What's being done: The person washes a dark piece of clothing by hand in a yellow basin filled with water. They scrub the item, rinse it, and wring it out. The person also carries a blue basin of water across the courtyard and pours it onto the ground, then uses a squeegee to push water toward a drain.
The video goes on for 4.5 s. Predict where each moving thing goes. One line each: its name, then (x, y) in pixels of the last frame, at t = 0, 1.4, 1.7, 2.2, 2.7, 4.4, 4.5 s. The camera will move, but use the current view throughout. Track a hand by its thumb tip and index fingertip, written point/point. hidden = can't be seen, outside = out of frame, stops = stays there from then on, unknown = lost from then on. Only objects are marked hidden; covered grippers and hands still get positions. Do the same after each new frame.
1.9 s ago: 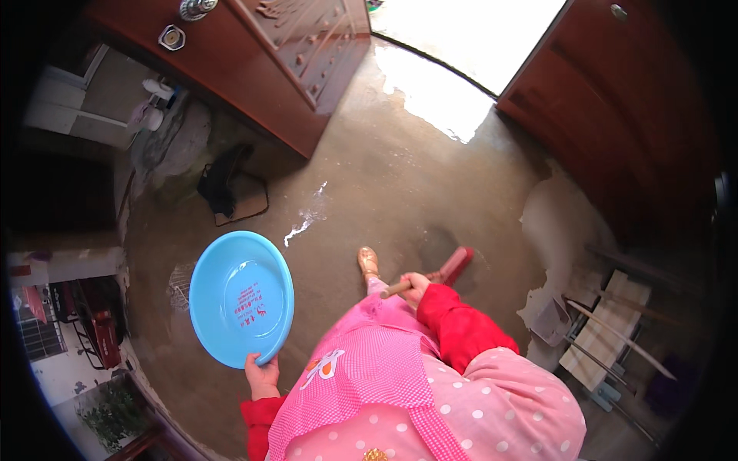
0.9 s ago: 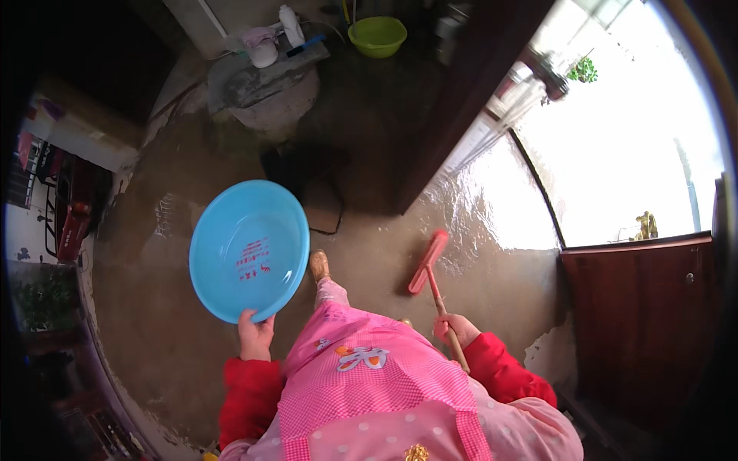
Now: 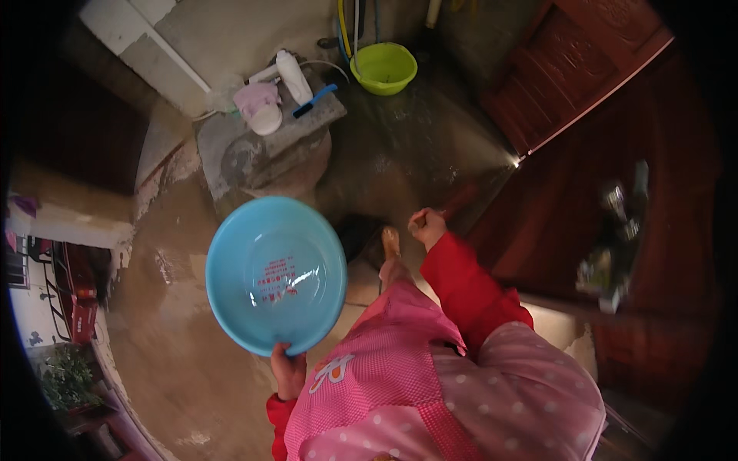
blue plastic basin: (277, 275) (309, 184) (309, 179) (312, 182) (313, 189) (292, 234) (294, 236)
red broom with wooden handle: (447, 207) (431, 104) (441, 97) (437, 155) (437, 88) (407, 222) (407, 241)
left hand: (288, 344)/(284, 328) (300, 230)/(294, 225) (301, 226)/(295, 219) (308, 229)/(303, 226) (307, 232)/(300, 228) (278, 293)/(282, 279) (277, 298)/(282, 285)
right hand: (420, 208)/(422, 209) (425, 100)/(428, 103) (440, 128)/(440, 129) (430, 146)/(435, 148) (436, 113)/(433, 111) (421, 283)/(424, 289) (423, 311)/(424, 315)

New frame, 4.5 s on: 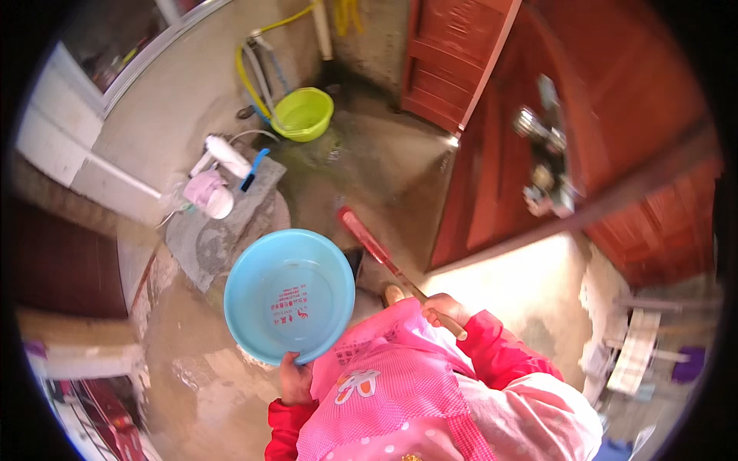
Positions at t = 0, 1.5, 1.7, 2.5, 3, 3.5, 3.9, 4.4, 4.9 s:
blue plastic basin: (288, 296) (398, 411) (380, 405) (289, 366) (275, 282) (224, 249) (206, 258) stops
red broom with wooden handle: (385, 258) (555, 438) stops
left hand: (297, 354)/(297, 342) (323, 454)/(331, 430) (330, 438)/(335, 416) (313, 395)/(310, 389) (311, 325)/(308, 321) (235, 289)/(237, 287) (234, 283)/(242, 288) (308, 248)/(312, 254) (363, 269)/(374, 280)
right hand: (425, 307)/(427, 311) outside (521, 445)/(508, 441) (412, 320)/(408, 319) (378, 199)/(376, 200) (425, 167)/(426, 171) (346, 128)/(347, 132) (320, 140)/(321, 144) (347, 158)/(351, 161)

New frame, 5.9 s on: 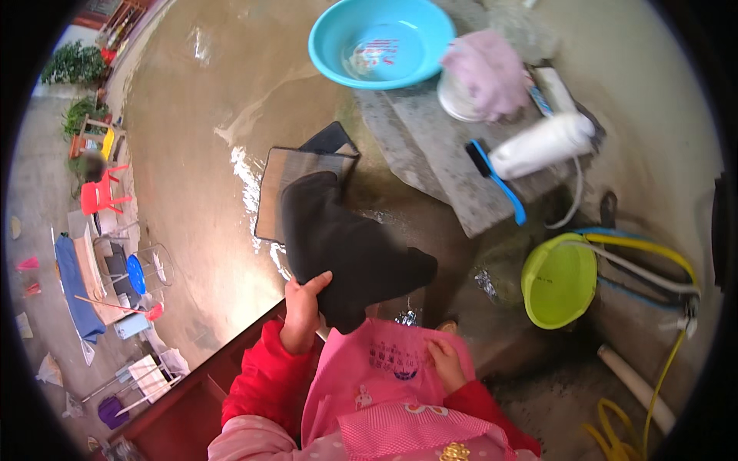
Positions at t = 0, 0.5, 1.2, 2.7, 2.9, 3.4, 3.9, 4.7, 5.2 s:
dark cloth mat with brown lining: (344, 251) (592, 453) (581, 304) (556, 277) (558, 280) (573, 286) (575, 296) (578, 306) (580, 285)
left hand: (331, 274)/(329, 258) outside/(575, 453) (543, 310)/(535, 301) (536, 294)/(549, 283) (538, 293)/(549, 285) (565, 322)/(574, 307) (543, 305)/(542, 300) (516, 321)/(512, 315) (583, 308)/(577, 309)
right hand: (430, 347)/(429, 338) (540, 428)/(554, 404) (588, 315)/(594, 323) (529, 299)/(549, 281) (528, 302)/(550, 288) (557, 313)/(558, 312) (534, 352)/(531, 343) (581, 348)/(570, 336) (556, 325)/(579, 310)

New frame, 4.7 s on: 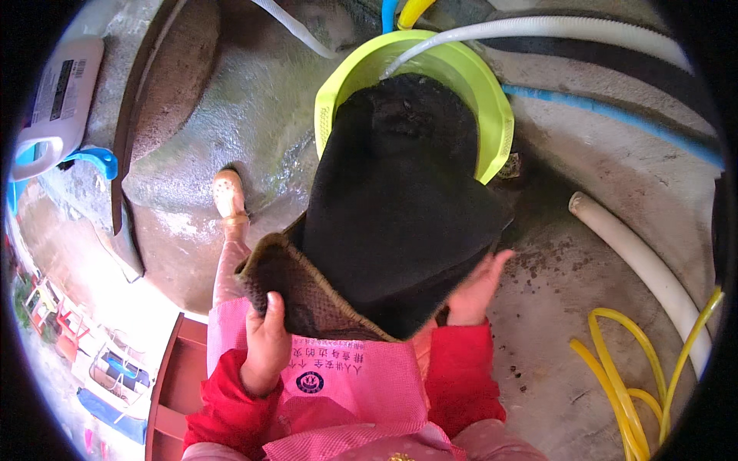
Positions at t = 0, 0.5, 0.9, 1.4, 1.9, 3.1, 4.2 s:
dark cloth mat with brown lining: (386, 219) (410, 138) (417, 119) (414, 121) (415, 122) (479, 201) (413, 120)
left hand: (272, 294)/(278, 274) (448, 188)/(453, 181) (329, 258)/(336, 254) (350, 259)/(353, 254) (418, 376)/(425, 364) (343, 239)/(345, 233) (323, 256)/(325, 249)
right hand: (510, 250)/(482, 224) (429, 224)/(469, 176) (399, 156)/(416, 117) (423, 149)/(438, 114) (433, 138)/(461, 141) (575, 279)/(595, 250) (412, 178)/(408, 156)

